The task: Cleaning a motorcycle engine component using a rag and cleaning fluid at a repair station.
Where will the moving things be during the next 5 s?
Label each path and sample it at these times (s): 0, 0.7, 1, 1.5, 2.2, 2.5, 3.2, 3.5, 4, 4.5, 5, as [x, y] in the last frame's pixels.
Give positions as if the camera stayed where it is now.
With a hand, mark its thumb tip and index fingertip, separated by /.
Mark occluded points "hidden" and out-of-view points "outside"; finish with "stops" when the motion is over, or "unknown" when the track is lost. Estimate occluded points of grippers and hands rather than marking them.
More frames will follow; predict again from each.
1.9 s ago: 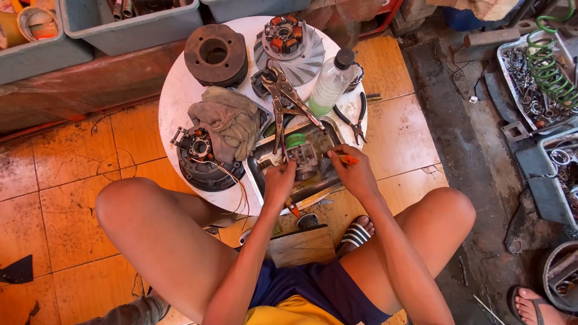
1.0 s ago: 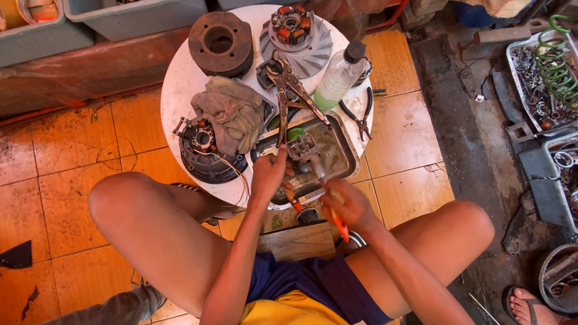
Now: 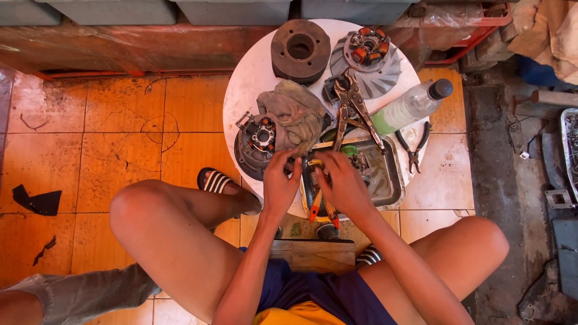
dirty grey-brown rag: [293, 116] [308, 109] [336, 94] [327, 144] [360, 149] [395, 159] [447, 172] [440, 173] [440, 181] [435, 180] [447, 185]
carburetor with green intake ring: [356, 161] [356, 161] [356, 161] hidden hidden hidden [360, 163] [360, 163] [366, 164] [362, 175] [360, 177]
left hand: [295, 159]/[296, 149] [295, 148]/[293, 139] [310, 156]/[315, 148] [332, 158]/[336, 151] [355, 151]/[359, 152] [365, 148]/[371, 156] [373, 178]/[347, 154] [374, 176]/[351, 154] [383, 179]/[368, 154] [360, 161]/[353, 157] [356, 162]/[360, 166]
right hand: [317, 169]/[315, 155] [342, 101]/[342, 92] [375, 78]/[363, 81] [384, 118]/[384, 111] [432, 157]/[406, 134] [460, 154]/[438, 135] [461, 200]/[465, 174] [462, 201]/[466, 169] [474, 201]/[465, 180] [472, 202]/[469, 177] [474, 222]/[479, 195]

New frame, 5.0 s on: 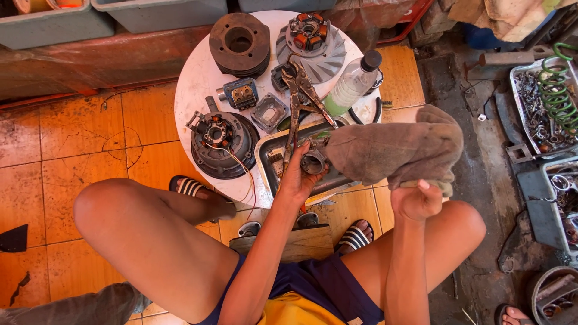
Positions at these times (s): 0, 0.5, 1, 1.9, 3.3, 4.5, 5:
dirty grey-brown rag: [397, 152] [414, 155] [376, 152] [367, 131] [349, 138] [326, 138] [341, 141]
carburetor with green intake ring: [315, 157] [304, 141] [307, 130] [330, 131] [324, 138] [330, 123] [313, 138]
left hand: [307, 143]/[314, 147] [293, 128]/[290, 120] [298, 115]/[295, 104] [341, 129]/[339, 106] [315, 128]/[318, 109] [264, 117]/[287, 115] [279, 113]/[293, 98]
right hand: [423, 182]/[425, 155] [397, 194]/[406, 197] [380, 164]/[385, 181] [322, 127]/[328, 94] [350, 148]/[352, 140] [355, 123]/[353, 126] [320, 147]/[335, 126]

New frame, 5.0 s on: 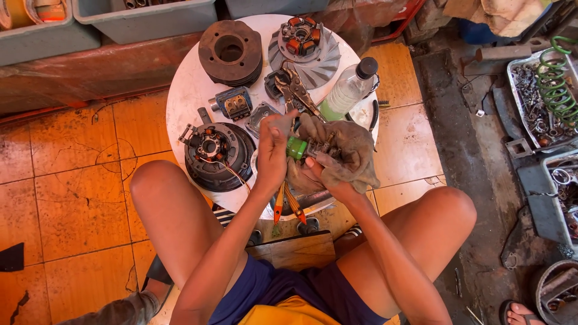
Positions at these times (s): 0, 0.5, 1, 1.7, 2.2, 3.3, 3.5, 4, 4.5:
dirty grey-brown rag: [341, 152] [344, 160] [373, 140] [329, 163] [318, 156] [324, 158] [324, 151] [325, 156] [331, 158]
carburetor with green intake ring: [312, 150] [337, 140] [362, 122] [294, 134] [320, 142] [318, 140] [325, 134] [312, 138] [318, 143]
left hand: [276, 129]/[290, 112] [295, 138]/[285, 102] [304, 180]/[327, 184] [272, 128]/[266, 124] [307, 153]/[289, 133] [316, 132]/[292, 124] [315, 150]/[302, 129] [304, 125]/[289, 125] [311, 129]/[295, 130]
right hand: [319, 155]/[334, 134] [371, 140]/[359, 125] [373, 149]/[377, 129] [364, 171]/[371, 150] [350, 167]/[358, 148] [339, 163]/[347, 151] [347, 160]/[355, 148] [338, 164]/[345, 157] [335, 159]/[340, 156]

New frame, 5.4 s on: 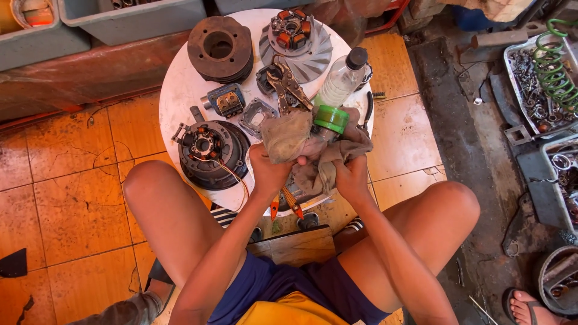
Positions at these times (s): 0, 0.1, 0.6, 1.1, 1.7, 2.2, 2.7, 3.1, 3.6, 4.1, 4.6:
dirty grey-brown rag: [312, 149] [311, 147] [311, 144] [315, 146] [319, 146] [312, 146] [312, 149] [312, 149] [311, 151] [321, 155] [317, 159]
carburetor with green intake ring: [325, 132] [326, 132] [334, 136] [336, 130] [342, 131] [335, 138] stops
left hand: [301, 152]/[293, 149] [314, 157]/[302, 144] [322, 174]/[317, 141] [307, 160]/[307, 157] [322, 161]/[321, 149] [315, 166]/[313, 160] [318, 163]/[316, 154] [317, 163]/[314, 152] [317, 164]/[310, 152] [315, 170]/[314, 161] [317, 169]/[314, 151]
right hand: [337, 156]/[335, 148] [342, 160]/[339, 149] [333, 150]/[334, 130] [339, 145]/[333, 139] [341, 139]/[345, 119] [351, 144]/[349, 142] [341, 144]/[339, 142] [345, 145]/[342, 145] [344, 149]/[343, 147] [360, 139]/[362, 133] [357, 147]/[354, 143]

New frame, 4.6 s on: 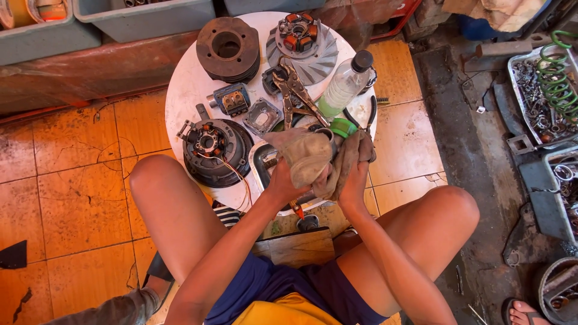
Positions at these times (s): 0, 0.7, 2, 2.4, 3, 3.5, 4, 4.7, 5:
dirty grey-brown rag: [318, 161] [322, 154] [309, 149] [299, 139] [322, 143] [324, 142] [326, 145] [318, 145] [311, 156]
carburetor with green intake ring: [336, 137] [346, 144] [324, 146] [326, 136] [328, 143] [337, 140] [344, 139] [336, 152] [325, 161]
left hand: [318, 170]/[315, 152] [333, 174]/[321, 152] [273, 136]/[289, 123] [269, 140]/[286, 130] [315, 152]/[317, 133] [317, 146]/[313, 136] [312, 149]/[316, 140] [316, 164]/[316, 146] [314, 164]/[309, 149]
right hand: [358, 149]/[355, 145] [356, 139]/[348, 142] [344, 147]/[340, 149] [352, 135]/[346, 134] [347, 138]/[340, 125] [345, 139]/[356, 123] [345, 139]/[372, 125] [357, 144]/[353, 146] [349, 152]/[341, 149]

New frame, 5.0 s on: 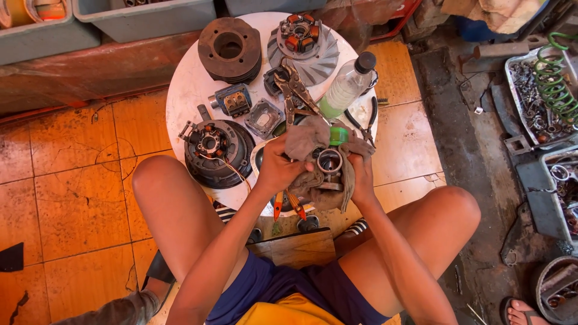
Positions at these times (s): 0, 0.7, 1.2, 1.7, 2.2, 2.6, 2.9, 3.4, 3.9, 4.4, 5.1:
dirty grey-brown rag: [316, 155] [324, 157] [311, 159] [312, 158] [318, 156] [315, 154] [318, 149] [313, 146] [328, 147] [325, 142] [323, 143]
carburetor with green intake ring: [331, 161] [353, 153] [343, 157] [359, 157] [352, 161] [358, 158] [361, 157] [366, 153] [368, 153] [352, 161] [346, 154]
left hand: [321, 163]/[316, 148] [329, 181]/[325, 152] [315, 156]/[310, 146] [298, 162]/[311, 156] [321, 165]/[316, 139] [307, 152]/[315, 149] [322, 163]/[308, 132] [328, 161]/[284, 129] [328, 176]/[329, 159] [323, 156]/[331, 144] [319, 156]/[327, 150]
right hand: [354, 151]/[346, 149] [358, 149]/[353, 150] [373, 173]/[368, 170] [388, 189]/[379, 182] [385, 186]/[373, 175] [382, 182]/[368, 170] [386, 182]/[369, 167] [388, 182]/[367, 164] [382, 145]/[351, 123] [385, 148]/[351, 120] [371, 139]/[335, 135]

